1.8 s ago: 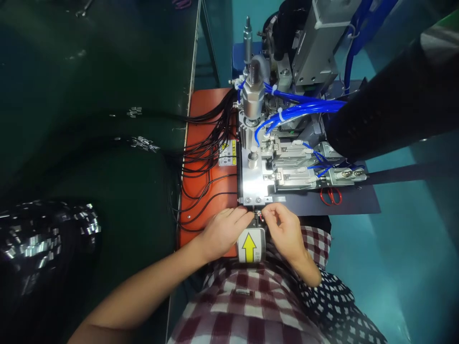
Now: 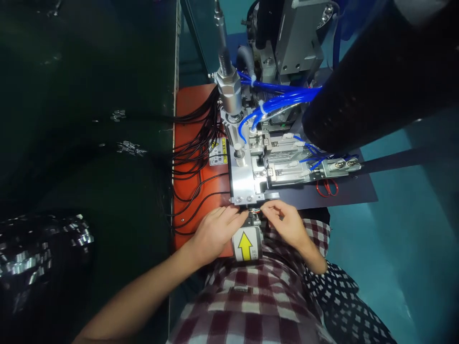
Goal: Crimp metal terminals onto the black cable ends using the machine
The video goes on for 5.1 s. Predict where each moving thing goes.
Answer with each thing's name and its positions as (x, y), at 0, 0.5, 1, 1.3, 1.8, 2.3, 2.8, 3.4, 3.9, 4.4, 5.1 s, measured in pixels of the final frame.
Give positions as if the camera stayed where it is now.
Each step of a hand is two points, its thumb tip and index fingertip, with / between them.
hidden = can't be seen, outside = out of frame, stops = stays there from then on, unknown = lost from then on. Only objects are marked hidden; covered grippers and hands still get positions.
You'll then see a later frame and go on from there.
black cable: (184, 234) (184, 234) (188, 235) (187, 235) (190, 233) (191, 234) (192, 232) (188, 232) (182, 222) (206, 195) (206, 195)
black cable: hidden hidden hidden hidden hidden hidden hidden hidden hidden (165, 211) (216, 216)
left hand: (239, 220)/(247, 212) (238, 220)/(246, 211) (241, 225)/(248, 212) (241, 224)/(249, 211) (240, 222)/(250, 210) (240, 223)/(251, 211) (241, 223)/(251, 211) (215, 239)/(215, 217) (214, 234)/(213, 212) (192, 221)/(208, 215) (201, 215)/(215, 208)
right hand: (262, 208)/(260, 213) (256, 205)/(259, 214) (256, 206)/(258, 213) (256, 207)/(258, 214) (263, 202)/(258, 210) (257, 211)/(258, 212) (255, 207)/(258, 212) (256, 207)/(258, 211) (281, 207)/(275, 209) (302, 214)/(297, 213) (286, 235)/(283, 226)

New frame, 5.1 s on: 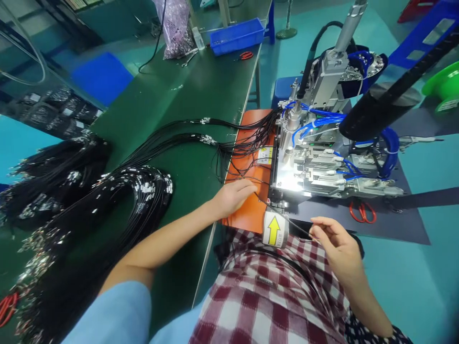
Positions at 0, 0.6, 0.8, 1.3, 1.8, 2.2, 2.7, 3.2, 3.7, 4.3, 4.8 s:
black cable: (258, 197) (244, 196) stops
left hand: (249, 191)/(258, 191) (271, 227)/(275, 227) (281, 228)/(286, 226) (290, 219)/(297, 215) (286, 219)/(287, 222) (288, 221)/(289, 224) (294, 231)/(290, 236) (292, 223)/(287, 224) (293, 222)/(286, 223) (291, 223)/(291, 219) (292, 221)/(292, 220)
right hand: (313, 226)/(312, 222) (282, 229)/(287, 225) (289, 227)/(293, 227) (305, 214)/(301, 216) (300, 220)/(299, 223) (301, 216)/(299, 218) (293, 220)/(293, 229) (299, 222)/(298, 225) (293, 221)/(293, 225) (291, 225)/(291, 231) (295, 225)/(296, 234)

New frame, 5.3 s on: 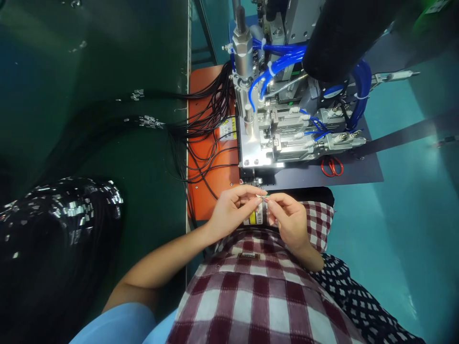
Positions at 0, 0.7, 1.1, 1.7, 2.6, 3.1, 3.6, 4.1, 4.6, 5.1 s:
left hand: (264, 200)/(266, 196) (265, 199)/(263, 199) (265, 201)/(264, 199) (264, 204)/(266, 205) (265, 200)/(261, 201) (264, 201)/(257, 202) (263, 201)/(256, 202) (265, 198)/(256, 201) (264, 198)/(256, 203) (266, 204)/(264, 199)

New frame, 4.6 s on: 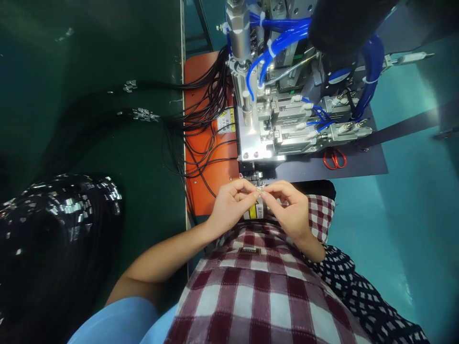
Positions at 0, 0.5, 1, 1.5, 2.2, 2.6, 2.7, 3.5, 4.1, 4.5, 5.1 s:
left hand: (265, 192)/(256, 197) (267, 198)/(265, 193) (264, 197)/(262, 193) (266, 195)/(258, 200) (259, 190)/(255, 197) (257, 186)/(258, 187) (256, 185)/(257, 183) (245, 179)/(255, 174) stops
right hand: (264, 193)/(264, 193) (263, 195)/(265, 200) (264, 195)/(265, 204) (265, 198)/(266, 206) (262, 192)/(263, 200) (261, 183)/(264, 189) (262, 181)/(264, 188) (263, 172)/(266, 177) stops

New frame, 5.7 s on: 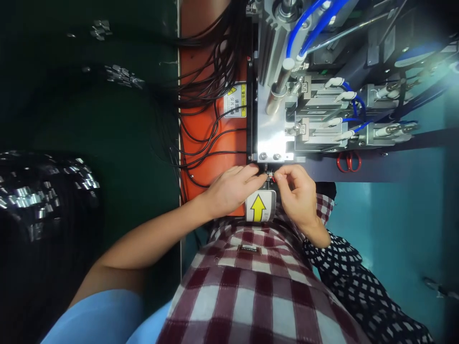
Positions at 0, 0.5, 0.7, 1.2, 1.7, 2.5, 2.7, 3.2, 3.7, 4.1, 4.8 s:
black cable: (200, 184) (202, 186) (202, 186) (201, 187) (201, 190) (200, 191) (203, 192) (206, 191) (207, 198) (212, 201) (196, 193)
left hand: (257, 183)/(265, 176) (256, 183)/(264, 177) (255, 183)/(264, 176) (255, 183)/(263, 177) (254, 182)/(261, 177) (253, 181)/(262, 178) (252, 182)/(263, 178) (251, 181)/(261, 178) (251, 186)/(262, 177) (258, 185)/(270, 175) (231, 193)/(234, 172)

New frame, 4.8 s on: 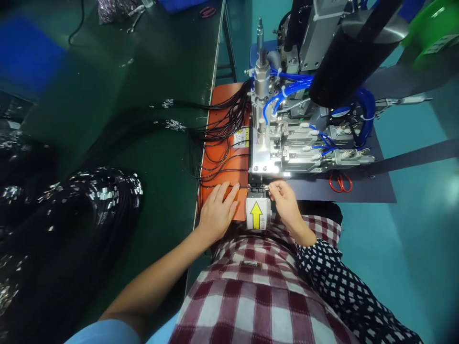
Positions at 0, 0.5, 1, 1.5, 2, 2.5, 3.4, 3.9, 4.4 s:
black cable: (211, 186) (210, 174) (227, 167) stops
black cable: hidden hidden (200, 170) (244, 188) (213, 190) stops
left hand: (235, 201)/(238, 185) (235, 184)/(239, 168) (196, 192)/(207, 192) (228, 183)/(237, 181) (251, 212)/(256, 210) (264, 205)/(276, 192) (268, 202)/(266, 202) (266, 205)/(264, 205) (266, 198)/(260, 201)
right hand: (269, 183)/(270, 189) (296, 191)/(290, 194) (308, 195)/(306, 199) (277, 209)/(277, 199) (261, 213)/(262, 208) (282, 198)/(278, 201) (273, 203)/(271, 204) (269, 203)/(271, 210) (267, 206)/(265, 207)

